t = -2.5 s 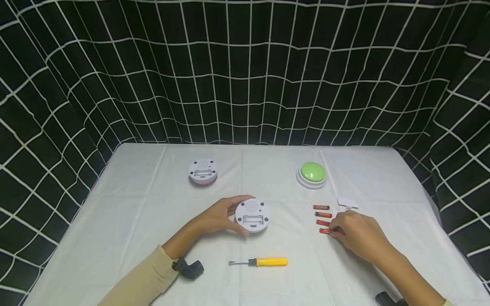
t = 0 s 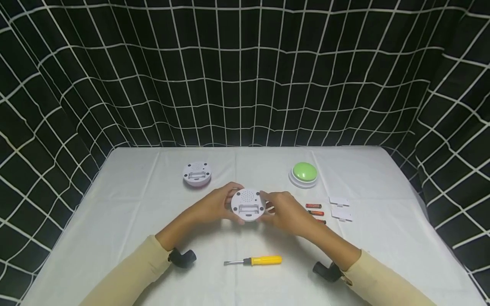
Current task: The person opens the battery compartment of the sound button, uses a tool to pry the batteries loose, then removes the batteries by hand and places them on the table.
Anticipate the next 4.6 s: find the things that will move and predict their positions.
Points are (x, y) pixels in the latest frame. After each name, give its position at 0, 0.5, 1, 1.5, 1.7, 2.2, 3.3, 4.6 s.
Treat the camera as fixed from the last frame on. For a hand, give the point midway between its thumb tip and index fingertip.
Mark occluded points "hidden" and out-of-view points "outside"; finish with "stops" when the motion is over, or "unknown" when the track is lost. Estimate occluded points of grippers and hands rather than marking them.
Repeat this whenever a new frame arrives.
white round sound button: (248, 205) (252, 179) (255, 170) stops
left hand: (255, 201) (259, 177) (261, 169) (257, 170) (256, 170) (260, 163) (305, 175) (304, 178)
right hand: (268, 201) (272, 178) (270, 172) (267, 172) (267, 171) (281, 163) (316, 167) (313, 173)

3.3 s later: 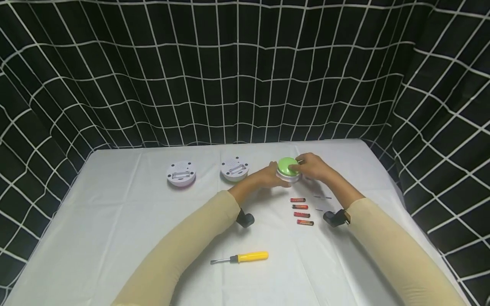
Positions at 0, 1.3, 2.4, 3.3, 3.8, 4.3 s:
green-topped sound button: (288, 169) (290, 172) (283, 171) (258, 192) (246, 193) (240, 191)
left hand: (290, 170) (289, 173) (279, 168) (261, 187) (253, 185) (247, 188)
right hand: (299, 162) (297, 168) (290, 166) (271, 181) (268, 187) (263, 185)

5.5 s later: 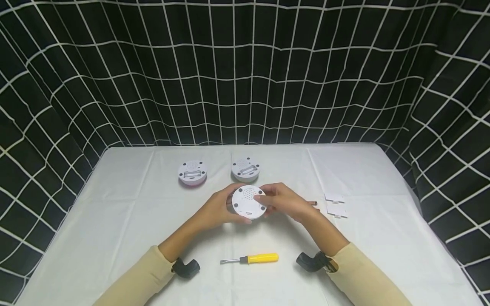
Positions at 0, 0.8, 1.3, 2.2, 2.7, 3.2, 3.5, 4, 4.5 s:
right hand: (264, 194) (262, 197) (262, 197) (256, 201) (257, 210) (261, 212) (259, 211) (255, 208) (261, 204)

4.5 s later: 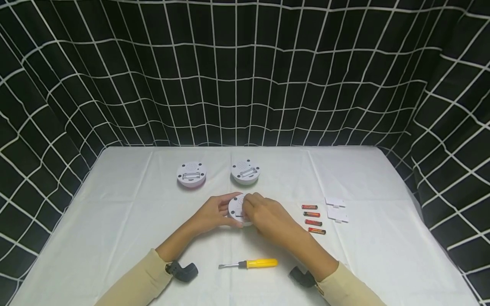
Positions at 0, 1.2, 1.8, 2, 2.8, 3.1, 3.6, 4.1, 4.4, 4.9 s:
white battery cover: (241, 212) (298, 200) (334, 213) (338, 216) (339, 227) (338, 227) (341, 228) stops
right hand: (261, 207) (310, 201) (341, 215) (344, 218) (347, 225) (345, 224) (327, 219) (285, 229) (269, 240) (265, 255)

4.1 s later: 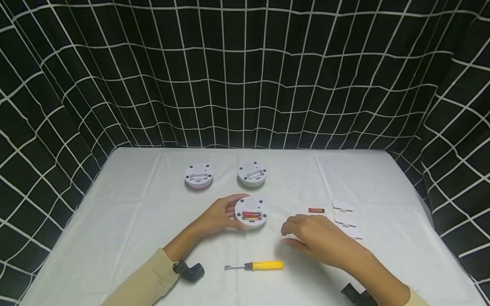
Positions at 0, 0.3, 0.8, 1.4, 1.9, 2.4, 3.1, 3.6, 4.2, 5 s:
yellow-handled screwdriver: (254, 266) (254, 266) (254, 266) (254, 265) (253, 254) (261, 230) (272, 207) (279, 200) (279, 206) (279, 206)
right hand: (291, 232) (275, 242) (271, 257) (269, 256) (270, 247) (275, 226) (284, 205) (289, 198) (288, 204) (287, 203)

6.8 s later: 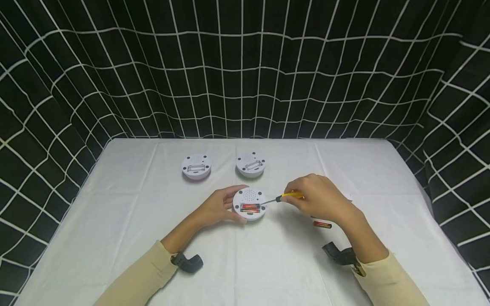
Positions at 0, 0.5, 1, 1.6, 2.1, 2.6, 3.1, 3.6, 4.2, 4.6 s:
yellow-handled screwdriver: (283, 197) (278, 201) (277, 201) (271, 201) (275, 202) stops

